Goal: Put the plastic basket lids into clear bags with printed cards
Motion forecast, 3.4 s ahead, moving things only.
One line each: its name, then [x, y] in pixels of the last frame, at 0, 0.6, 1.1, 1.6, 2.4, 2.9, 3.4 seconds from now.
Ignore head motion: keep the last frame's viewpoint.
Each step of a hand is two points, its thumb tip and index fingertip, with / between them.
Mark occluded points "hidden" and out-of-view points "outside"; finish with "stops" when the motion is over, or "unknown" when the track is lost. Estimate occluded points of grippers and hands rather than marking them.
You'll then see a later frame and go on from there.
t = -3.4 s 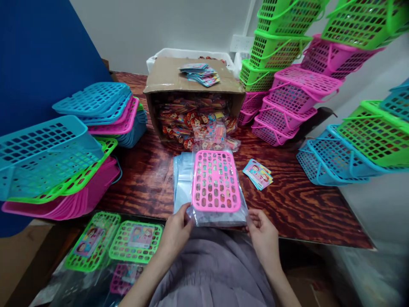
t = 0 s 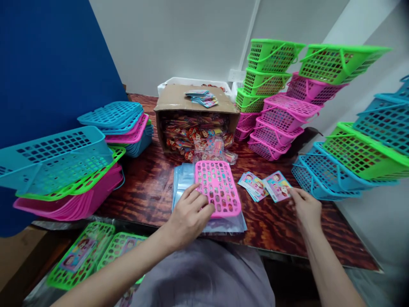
clear plastic bag: [219, 200] [218, 197] [219, 197] [217, 192] [218, 198] [216, 199] [211, 196]
printed cartoon card: [277, 186] [227, 226] [221, 207] [216, 182] [216, 182] [215, 182] [209, 182]
left hand: [210, 207]/[213, 212] [211, 208]/[211, 210] [210, 209]/[212, 213] [208, 210]/[211, 214] [197, 198]/[195, 183] [203, 183]/[209, 194] [190, 186]/[197, 189]
right hand: [290, 186]/[288, 191] [239, 224]/[239, 230] [209, 248]/[216, 222] [209, 205]/[211, 186] [236, 242]/[229, 223] [231, 190]/[231, 199] unknown

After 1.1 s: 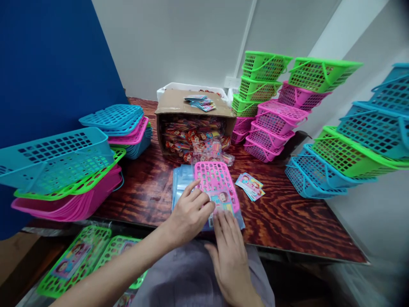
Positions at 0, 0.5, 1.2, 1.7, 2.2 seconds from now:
printed cartoon card: [221, 203] [216, 180] [216, 181] [215, 181] [209, 179]
left hand: [211, 205]/[212, 210] [209, 206]/[212, 210] [198, 196]/[196, 181] [203, 182]/[208, 193] [192, 184]/[197, 188]
right hand: [210, 243]/[216, 218] [209, 204]/[210, 186] [236, 237]/[229, 218] [229, 189]/[230, 198] unknown

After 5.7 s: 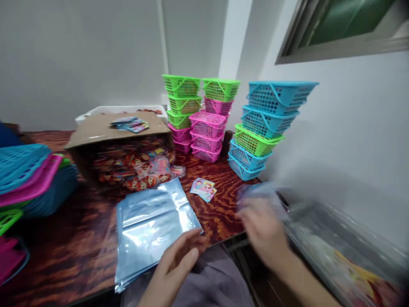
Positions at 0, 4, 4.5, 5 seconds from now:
pink lidded basket: [208, 123] hidden [205, 263] hidden
left hand: [191, 251]/[196, 233] [160, 242]/[162, 251] [163, 248]/[165, 254] [173, 249]/[173, 246]

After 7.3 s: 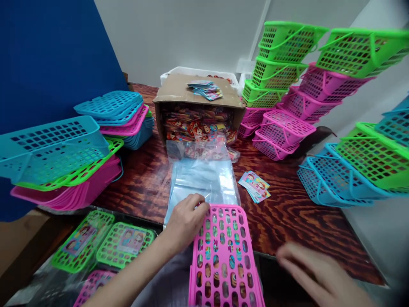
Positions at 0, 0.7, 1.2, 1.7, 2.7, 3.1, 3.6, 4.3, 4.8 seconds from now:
clear plastic bag: [199, 175] [200, 176] [202, 171] [205, 172] [211, 181] [216, 184] [216, 183] [216, 179] [215, 183]
left hand: [205, 208]/[209, 210] [202, 200]/[208, 200] [202, 207]/[207, 206] [198, 218]/[206, 216] [183, 203]/[179, 192] [191, 204]/[193, 201] [204, 207]/[203, 186] [202, 176]/[207, 174] [188, 183]/[186, 187]
right hand: [268, 251]/[263, 255] [208, 200]/[201, 198] [235, 187]/[230, 187] [240, 199]/[241, 207] [233, 208]/[235, 210] [233, 214]/[235, 213] [233, 196]/[237, 209] [224, 177]/[222, 183] [234, 203]/[241, 207]

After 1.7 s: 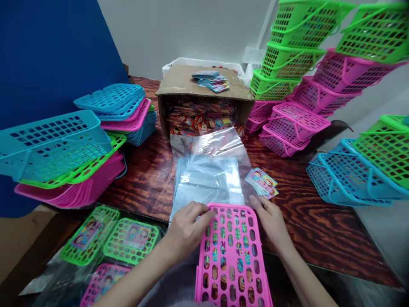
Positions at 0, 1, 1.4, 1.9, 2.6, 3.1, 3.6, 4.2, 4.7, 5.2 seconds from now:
clear plastic bag: [212, 169] [218, 178] [223, 182] [223, 180] [223, 177] [222, 180] [232, 180] [230, 189] stops
left hand: [206, 218]/[215, 216] [189, 200]/[185, 189] [197, 202]/[199, 198] [211, 205]/[209, 183] [209, 174]/[213, 171] [194, 180]/[192, 184] [204, 198]/[199, 189] [216, 209]/[207, 205] [212, 223]/[204, 210] [204, 223]/[199, 212]
right hand: [249, 198]/[250, 206] [242, 207]/[244, 209] [241, 213]/[243, 212] [242, 195]/[245, 207] [233, 174]/[230, 181] [243, 202]/[249, 206] [244, 216]/[246, 216] [249, 220]/[251, 220] unknown

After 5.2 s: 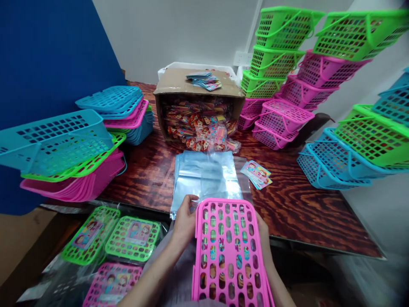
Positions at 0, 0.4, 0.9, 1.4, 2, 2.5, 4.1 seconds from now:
clear plastic bag: [224, 179] [218, 175] [217, 172] [219, 173] [220, 175] [221, 174] [225, 170]
left hand: [203, 209]/[198, 201] [192, 201]/[190, 190] [197, 193]/[199, 198] [201, 187]/[199, 191] [199, 194]/[202, 196] [197, 194]/[199, 198] [215, 230]/[195, 200]
right hand: [241, 218]/[245, 223] [243, 212]/[253, 201] [242, 201]/[239, 203] [238, 194]/[237, 197] [247, 201]/[243, 202] [249, 201]/[244, 203] unknown

